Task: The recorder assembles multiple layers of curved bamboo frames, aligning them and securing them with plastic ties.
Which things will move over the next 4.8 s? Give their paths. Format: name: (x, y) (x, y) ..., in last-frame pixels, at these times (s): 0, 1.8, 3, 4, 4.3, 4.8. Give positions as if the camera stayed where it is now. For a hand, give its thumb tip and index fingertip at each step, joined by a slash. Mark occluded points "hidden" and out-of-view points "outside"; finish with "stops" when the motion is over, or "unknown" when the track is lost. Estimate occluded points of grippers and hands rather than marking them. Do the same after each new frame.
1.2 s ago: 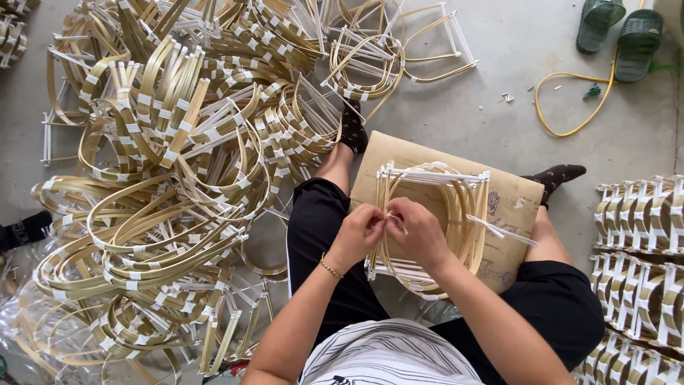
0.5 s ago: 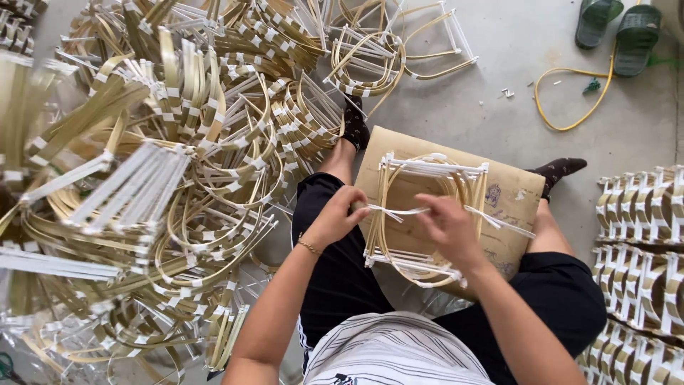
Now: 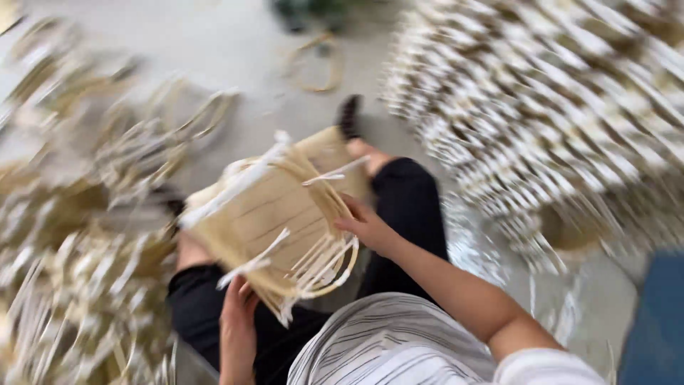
U-shaped bamboo frame with white crossbar: hidden hidden (116, 309) (315, 235) (318, 264) (329, 237)
left hand: (234, 295)/(245, 271) (325, 346)/(321, 339) (149, 321)/(130, 328) (291, 282)/(289, 270) (280, 268)/(280, 260) (274, 242)/(254, 234)
right hand: (337, 225)/(334, 198) (602, 217)/(614, 209) unknown

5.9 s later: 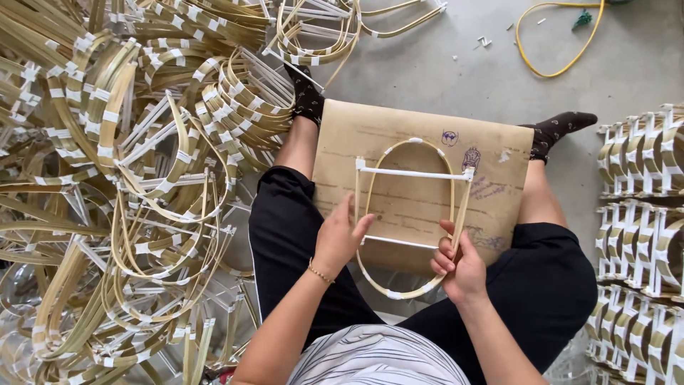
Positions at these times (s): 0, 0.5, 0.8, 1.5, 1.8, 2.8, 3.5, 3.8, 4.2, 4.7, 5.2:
U-shaped bamboo frame with white crossbar: (411, 227) (413, 200) (412, 198) stops
U-shaped bamboo frame with white crossbar: hidden hidden hidden (145, 165) (138, 176) (401, 201) (393, 241) (413, 272) (396, 271) (436, 264) (496, 326)
left hand: (373, 217)/(352, 194) (369, 188)/(358, 169) (370, 187)/(360, 168) (212, 145)/(184, 136) (189, 181)/(171, 192) (350, 214)/(325, 176) (350, 228)/(349, 201) (376, 259)/(389, 221) (377, 229)/(380, 200) (445, 316)/(464, 293) (497, 335)/(506, 316)
right hand: (465, 230)/(444, 222) (442, 207)/(461, 182) (447, 200)/(450, 193) (482, 229)/(491, 210) (458, 239)/(463, 213) (449, 237)/(462, 207) (449, 221)/(448, 197) (462, 291)/(464, 260) (436, 289)/(446, 256) (523, 278)/(529, 222) (522, 341)/(504, 333)

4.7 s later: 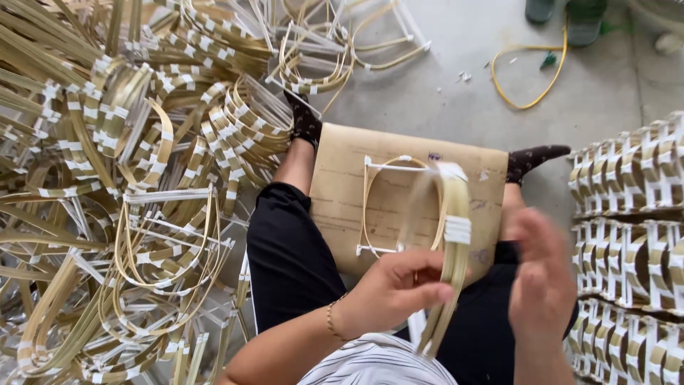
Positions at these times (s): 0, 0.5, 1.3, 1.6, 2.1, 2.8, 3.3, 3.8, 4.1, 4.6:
U-shaped bamboo frame with white crossbar: (438, 251) (494, 315) (472, 326) (480, 335) (502, 339) (533, 354) (555, 344) (516, 298) (519, 290) (518, 357)
left hand: (448, 295)/(464, 277) (494, 308)/(501, 291) (475, 329)/(459, 325) (485, 340)/(468, 332) (490, 346)/(505, 330) (513, 360)/(535, 334) (512, 367)/(523, 344) (498, 364)/(508, 358) (499, 362)/(513, 355) (506, 355)/(527, 337)
right hand: (514, 261)/(516, 217) (519, 338)/(502, 332) (474, 334)/(470, 347) (481, 340)/(473, 344) (495, 352)/(508, 330) (517, 360)/(555, 345) (524, 363)/(551, 345) (514, 363)/(514, 340) (516, 363)/(524, 348) (526, 378)/(520, 340)

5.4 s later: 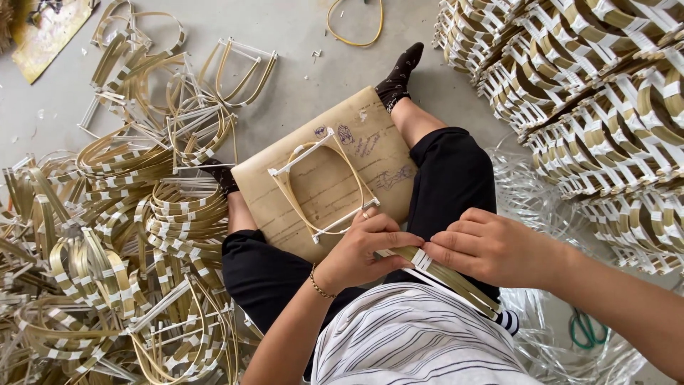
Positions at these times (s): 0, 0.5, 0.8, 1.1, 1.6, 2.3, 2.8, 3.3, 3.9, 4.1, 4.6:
U-shaped bamboo frame with white crossbar: (440, 273) (415, 187) (401, 161) (392, 160) (392, 152) (374, 207) (356, 172) (320, 182) (328, 182) (328, 183) (317, 193)
left hand: (409, 271)/(418, 246) (390, 213)/(383, 191) (387, 222)/(392, 200) (390, 229)/(389, 200) (394, 230)/(387, 200) (344, 203)/(349, 218) (323, 199)/(311, 178) (307, 221)/(294, 204) (320, 220)/(303, 207) (320, 221)/(304, 208) (220, 300)/(217, 303)
right hand: (452, 265)/(427, 248) (463, 207)/(464, 193) (401, 215)/(409, 192) (401, 212)/(408, 196) (402, 221)/(410, 211) (432, 192)/(425, 170) (415, 155)/(403, 160) (381, 194)/(381, 163) (381, 188)/(378, 165) (382, 190)/(377, 167) (414, 177)/(427, 181)

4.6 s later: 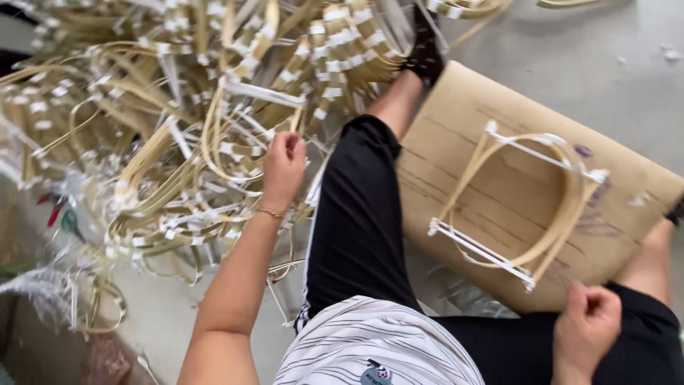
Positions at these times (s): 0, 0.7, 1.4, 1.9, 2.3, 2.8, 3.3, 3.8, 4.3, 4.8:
U-shaped bamboo frame with white crossbar: (253, 134) (283, 177) (537, 206) (526, 204) (536, 198) (536, 198) (536, 198) (536, 198) hidden hidden
U-shaped bamboo frame with white crossbar: hidden hidden hidden hidden hidden (393, 5) (491, 189) (584, 198) (536, 201) (523, 201)
left hand: (310, 147)/(303, 143) (292, 180)/(285, 194) (477, 165)/(484, 134) (470, 172)/(474, 142) (467, 152)/(462, 121) (395, 37)/(393, 19) (539, 145)/(531, 97) (463, 194)/(480, 157) (469, 194)/(471, 163) (468, 178)/(459, 145)
right hand: (577, 285)/(578, 300) (545, 285)/(536, 278) (556, 250)/(590, 225) (551, 244)/(581, 227) (565, 253)/(592, 235) (571, 281)/(593, 264) (490, 263)/(549, 221) (629, 273)/(615, 244) (568, 254)/(596, 232) (562, 252)/(594, 233)

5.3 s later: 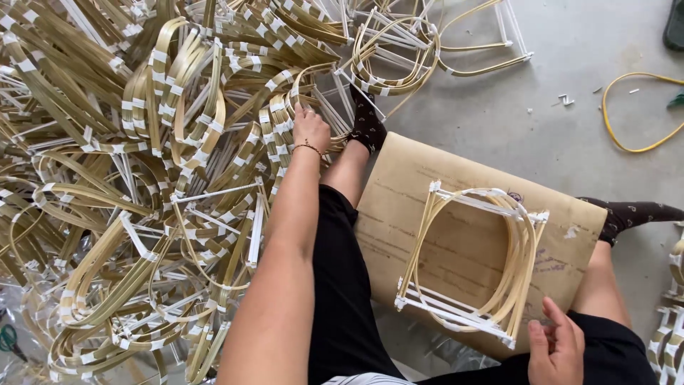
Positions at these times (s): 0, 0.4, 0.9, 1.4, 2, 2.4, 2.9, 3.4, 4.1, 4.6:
U-shaped bamboo frame with white crossbar: (321, 104) (303, 70) (473, 295) (474, 302) (484, 313) (500, 277) (475, 264) (483, 261) stops
U-shaped bamboo frame with white crossbar: hidden hidden hidden hidden hidden hidden hidden (315, 128) (316, 149) (530, 265)
left hand: (323, 128)/(318, 123) (325, 111)/(311, 115) (458, 339)/(440, 288) (408, 265)/(396, 261) (388, 251)/(402, 287) (439, 244)/(432, 217) (420, 247)/(417, 218) (374, 168)/(370, 149) (373, 201)/(353, 166) (473, 294)/(456, 221)
right hand: (533, 323)/(548, 301) (523, 318)/(526, 296) (506, 312)/(508, 283) (505, 353)/(552, 325) (523, 347)/(549, 310) (537, 309)/(572, 278) (517, 288)/(545, 262) (543, 303)/(571, 276) (496, 323)/(533, 284) (582, 324)/(558, 293)

